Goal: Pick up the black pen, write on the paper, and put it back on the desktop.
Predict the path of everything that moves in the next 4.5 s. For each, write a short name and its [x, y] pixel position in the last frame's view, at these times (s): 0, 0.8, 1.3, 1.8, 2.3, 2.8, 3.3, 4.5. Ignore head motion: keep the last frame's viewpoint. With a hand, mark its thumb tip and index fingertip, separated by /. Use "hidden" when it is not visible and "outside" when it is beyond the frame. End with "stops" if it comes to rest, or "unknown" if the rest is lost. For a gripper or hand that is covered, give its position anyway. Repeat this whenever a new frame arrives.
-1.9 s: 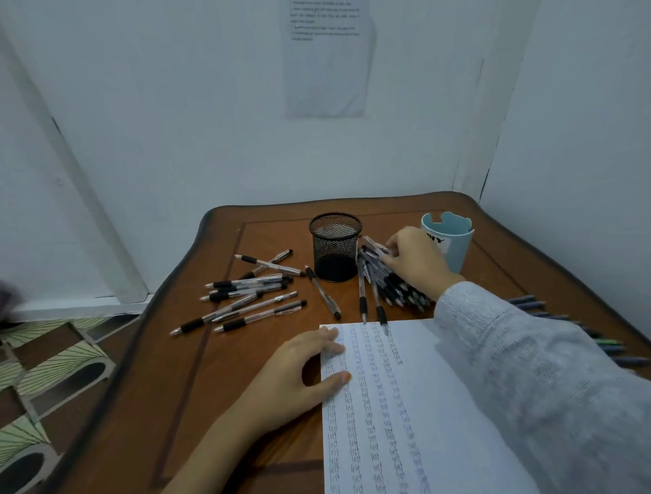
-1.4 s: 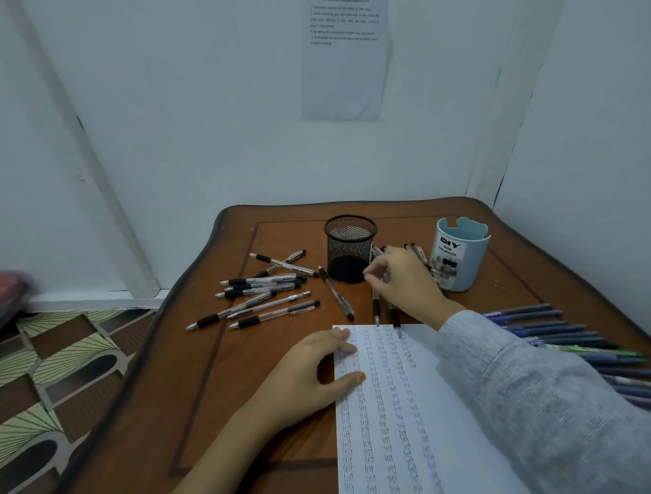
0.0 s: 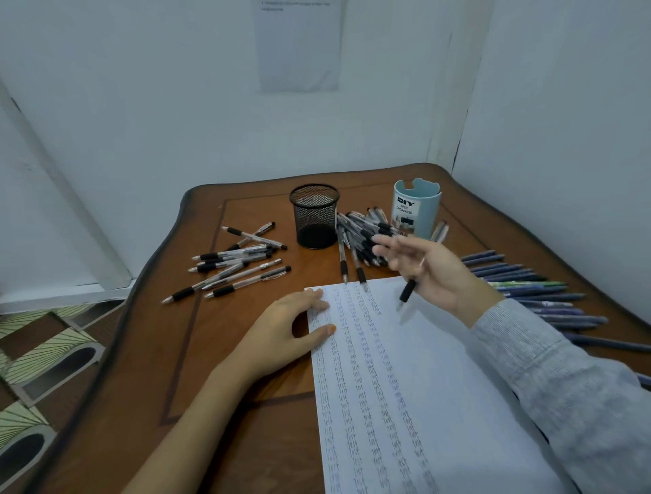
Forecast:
black-grip clear pen: [422, 267] [416, 273] [411, 274] [411, 275] [413, 274] [420, 270] [404, 275] [382, 230]
right hand: [396, 231]/[374, 239] [388, 279]/[401, 291] [383, 285]/[395, 295] [383, 285]/[396, 295] [386, 285]/[395, 294] [387, 280]/[399, 289] [397, 247]/[383, 260] [380, 249]/[385, 238]

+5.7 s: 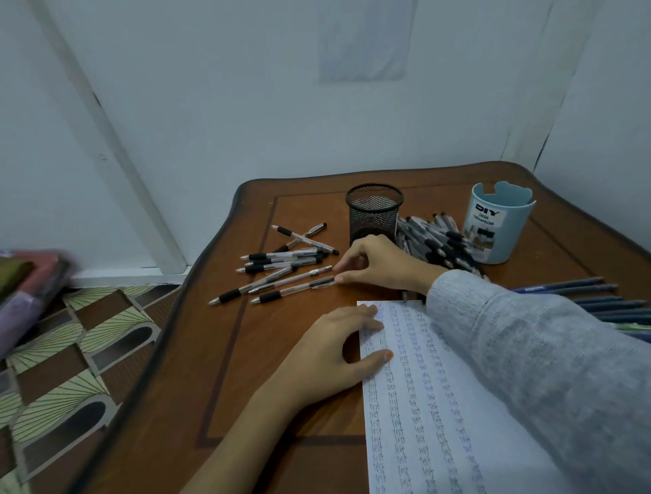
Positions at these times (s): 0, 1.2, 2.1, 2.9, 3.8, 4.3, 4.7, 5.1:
black-grip clear pen: [297, 289] [475, 287] [515, 306] [506, 313] [505, 312] [506, 313] [519, 308] [505, 313]
right hand: [334, 277]/[330, 270] [449, 219]/[427, 220] [446, 288]/[475, 315] [455, 318]/[471, 329] [457, 321]/[470, 334] [456, 318]/[467, 328] [459, 308]/[478, 325] [500, 270]/[471, 284]

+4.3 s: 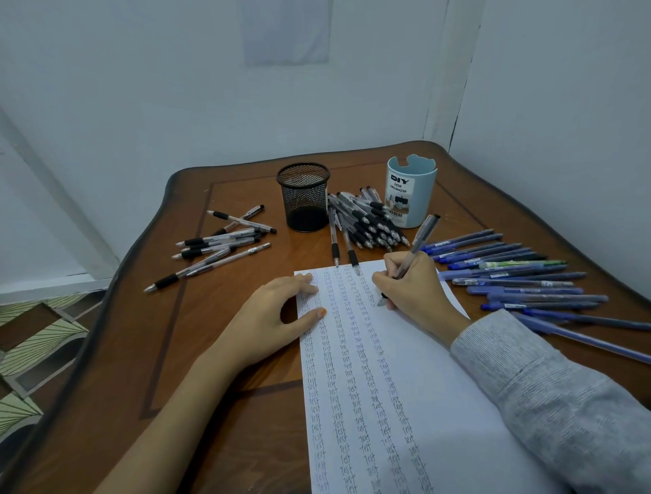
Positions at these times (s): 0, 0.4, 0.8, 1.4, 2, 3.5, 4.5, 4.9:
black-grip clear pen: [409, 260] [418, 254] [406, 259] [393, 266] [382, 231] hidden hidden hidden
left hand: [324, 313]/[322, 286] [323, 314]/[322, 286] [326, 315]/[322, 288] [327, 315]/[323, 287] [324, 314]/[321, 287] [222, 312]/[208, 292] [213, 308]/[197, 280] [209, 310]/[196, 284]
right hand: [378, 274]/[386, 280] [380, 265]/[394, 276] [407, 227]/[387, 242] [395, 232]/[384, 247] [374, 259]/[375, 236] [327, 300]/[326, 276] [205, 266]/[194, 232] [223, 258]/[206, 241]

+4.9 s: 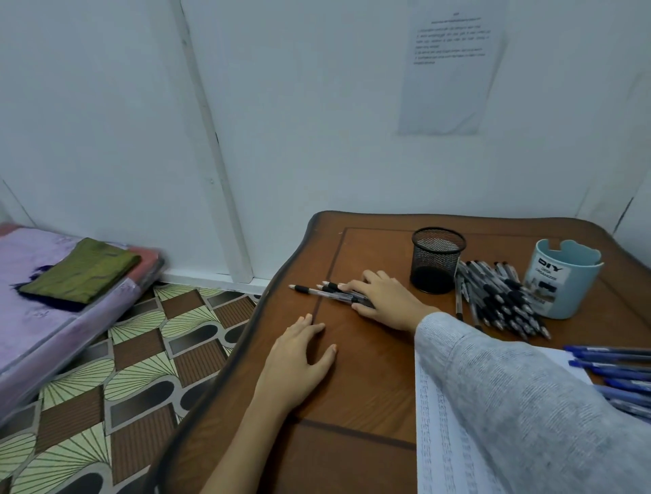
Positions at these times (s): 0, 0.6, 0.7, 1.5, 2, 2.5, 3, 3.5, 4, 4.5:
black-grip clear pen: hidden hidden [383, 304] [439, 300] [579, 356] [580, 361] [582, 358] [565, 358] [566, 364] [573, 365]
bunch of black-grip pens: [346, 293] [368, 301] [361, 302] [390, 313] stops
left hand: [336, 343]/[327, 317] [337, 343]/[326, 317] [337, 343]/[326, 317] [336, 347]/[326, 320] [341, 349]/[339, 335] [483, 434]/[485, 389] [508, 434]/[494, 393] [498, 429]/[492, 390] stops
right hand: [351, 299]/[340, 280] [379, 301]/[373, 286] [361, 297]/[361, 288] [449, 252]/[446, 255] [561, 287]/[547, 284] [583, 315]/[524, 358] [521, 341]/[541, 369] [527, 363]/[548, 381] [517, 364]/[541, 382] [523, 365]/[550, 383]

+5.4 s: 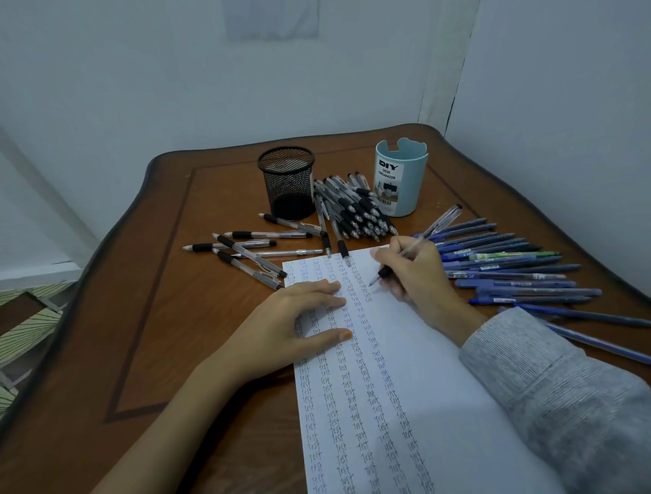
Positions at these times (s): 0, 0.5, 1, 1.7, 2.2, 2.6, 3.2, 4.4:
black-grip clear pen: [414, 245] [403, 248] [394, 230] [364, 202] hidden hidden hidden hidden
black-grip clear pen: [291, 224] [291, 224] [291, 224] [291, 224] [290, 224] [319, 206] [434, 234] [409, 256]
right hand: [372, 250]/[392, 266] [405, 215]/[366, 236] [383, 239]/[363, 227] [354, 178]/[361, 178] [304, 226]/[311, 215] [317, 197]/[319, 193] [431, 162]/[419, 181] [378, 265]/[392, 277]

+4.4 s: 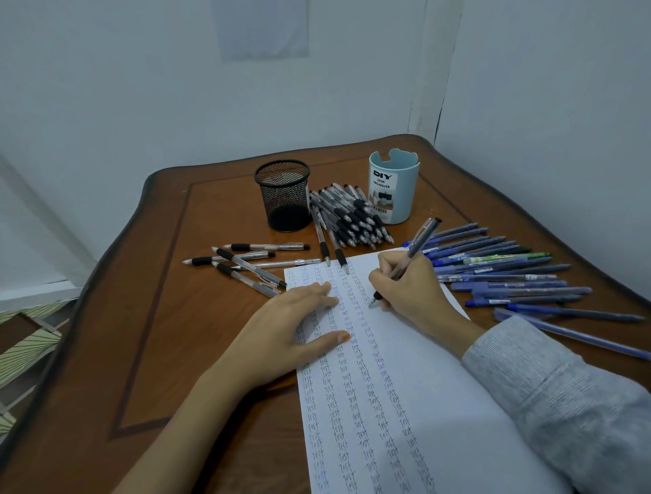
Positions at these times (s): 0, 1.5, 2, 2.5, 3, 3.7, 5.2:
right hand: [376, 272]/[390, 283] [378, 273]/[393, 283] [375, 243]/[383, 265] [399, 227]/[375, 249] [383, 239]/[367, 264] [366, 250]/[372, 246] [292, 238]/[295, 234]

